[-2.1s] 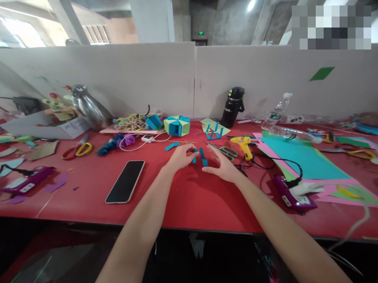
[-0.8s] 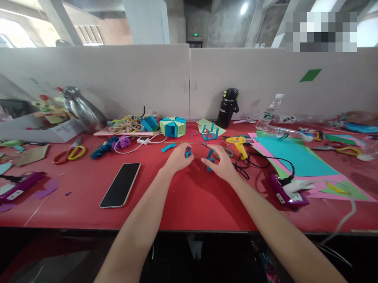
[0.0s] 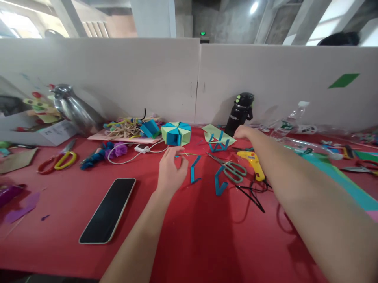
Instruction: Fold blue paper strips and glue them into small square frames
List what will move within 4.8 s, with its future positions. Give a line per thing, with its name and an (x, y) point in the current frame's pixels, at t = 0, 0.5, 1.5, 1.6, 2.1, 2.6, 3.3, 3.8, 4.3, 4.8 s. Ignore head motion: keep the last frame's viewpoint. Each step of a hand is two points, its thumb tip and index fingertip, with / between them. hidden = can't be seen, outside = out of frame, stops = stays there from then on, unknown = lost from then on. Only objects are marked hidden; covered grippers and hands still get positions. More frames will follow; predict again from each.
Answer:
small pale green paper: (217, 131) (215, 128) (185, 154) (186, 154) (175, 166) (175, 199) (172, 200) (167, 202) (243, 134) (252, 141)
left hand: (182, 158)/(185, 151) (185, 160)/(190, 156) (181, 148)/(176, 142) (186, 150)/(181, 142) (182, 180)/(174, 161) (167, 238)/(171, 229) (169, 238)/(172, 234) (161, 235)/(161, 217) (148, 228)/(149, 215) (148, 228)/(150, 216)

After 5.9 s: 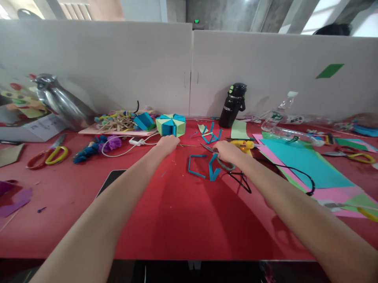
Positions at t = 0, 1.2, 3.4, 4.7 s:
large lime green paper sheet: hidden hidden (182, 136) (169, 122)
blue and green paper wheel model: (171, 125) (170, 123) (171, 118) (175, 113)
left hand: (173, 145)/(176, 146) (170, 135)/(176, 136) (165, 132)/(164, 132) (169, 121)/(163, 122)
right hand: (216, 153)/(215, 154) (208, 144)/(208, 141) (205, 139)/(202, 143) (203, 140)/(201, 141)

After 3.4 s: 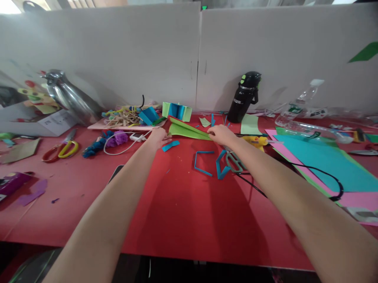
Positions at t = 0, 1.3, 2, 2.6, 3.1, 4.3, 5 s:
folded blue paper strip: (196, 161) (196, 161) (196, 161) (191, 159) (198, 183) stops
folded blue paper strip: (220, 166) (220, 166) (220, 166) (218, 151) (224, 159) stops
large lime green paper sheet: (188, 131) (174, 116) (132, 160) (173, 267) (179, 246) (181, 204) (175, 183)
gray-green handled scissors: (234, 161) (234, 161) (234, 161) (234, 161) (234, 161) (232, 157) (247, 163)
blue and green paper wheel model: (177, 112) (180, 107) (169, 128) stops
left hand: (170, 127)/(169, 127) (174, 115)/(168, 116) (103, 202)/(90, 214) outside outside (205, 225)/(201, 196) (178, 186)/(181, 177)
right hand: (212, 135)/(209, 138) (210, 136)/(208, 136) (223, 129)/(220, 135) (209, 168)/(204, 161) (209, 209)/(212, 192) (237, 158)/(232, 149) (239, 164)/(250, 158)

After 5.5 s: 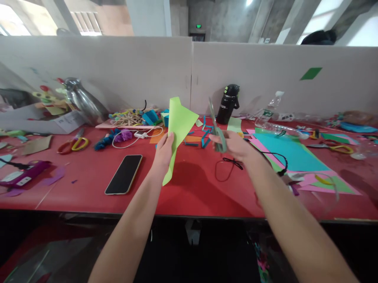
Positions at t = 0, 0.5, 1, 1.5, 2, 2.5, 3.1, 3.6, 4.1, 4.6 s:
large lime green paper sheet: (177, 132) (186, 146) (185, 152) (174, 138) (169, 141) (158, 119) (144, 121) (146, 119) (140, 119) (153, 120)
gray-green handled scissors: (218, 132) (221, 137) (224, 137) (224, 137) (215, 140) (209, 143) (195, 160) (192, 158) (198, 153) (200, 159)
left hand: (173, 133)/(176, 134) (194, 144)/(194, 139) (215, 164)/(216, 172) (179, 141)/(179, 137) (179, 149)/(172, 141) (169, 133)/(163, 127) (161, 133)/(149, 128) (167, 132)/(157, 127) (163, 132)/(150, 127) (163, 139)/(158, 131)
right hand: (211, 138)/(214, 141) (206, 136)/(208, 140) (209, 138)/(214, 141) (209, 139)/(218, 143) (203, 143)/(210, 145) (201, 140)/(205, 149) (186, 160)/(197, 165) (183, 156)/(194, 161) (190, 148)/(197, 157) (202, 165)/(207, 161)

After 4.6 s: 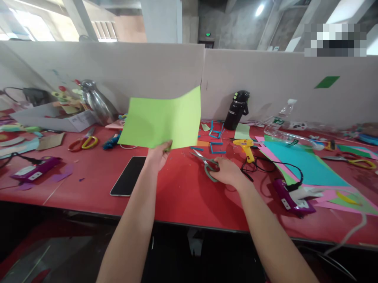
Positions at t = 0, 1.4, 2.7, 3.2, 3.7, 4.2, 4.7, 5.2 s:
large lime green paper sheet: (162, 122) (192, 173) (189, 171) (183, 172) stops
gray-green handled scissors: (207, 164) (224, 159) stops
left hand: (171, 142)/(166, 133) (172, 195)/(177, 194) (216, 216)/(212, 199) (211, 218)/(207, 199) (215, 214)/(210, 194) (214, 206)/(208, 189) (215, 207)/(208, 187) (216, 210)/(209, 188)
right hand: (209, 171)/(214, 167) (220, 191)/(221, 197) (218, 175)/(208, 174) (207, 179)/(202, 177) (208, 176)/(203, 175) (213, 172)/(202, 170) (209, 174)/(202, 172) (209, 175)/(203, 173)

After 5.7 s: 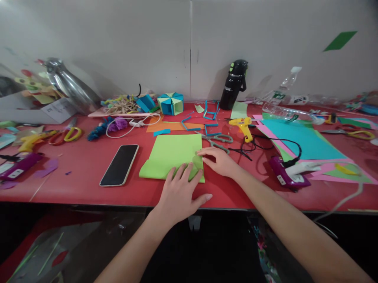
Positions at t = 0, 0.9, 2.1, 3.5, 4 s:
large lime green paper sheet: (175, 156) (175, 157) (175, 158) (165, 176) (171, 177)
left hand: (210, 195)/(203, 173) (202, 206)/(204, 179) (164, 209)/(165, 180) (148, 218)/(163, 215) (172, 220)/(181, 221)
right hand: (203, 158)/(196, 156) (201, 160)/(196, 156) (171, 210)/(167, 183) (199, 211)/(189, 189) (204, 187)/(190, 176)

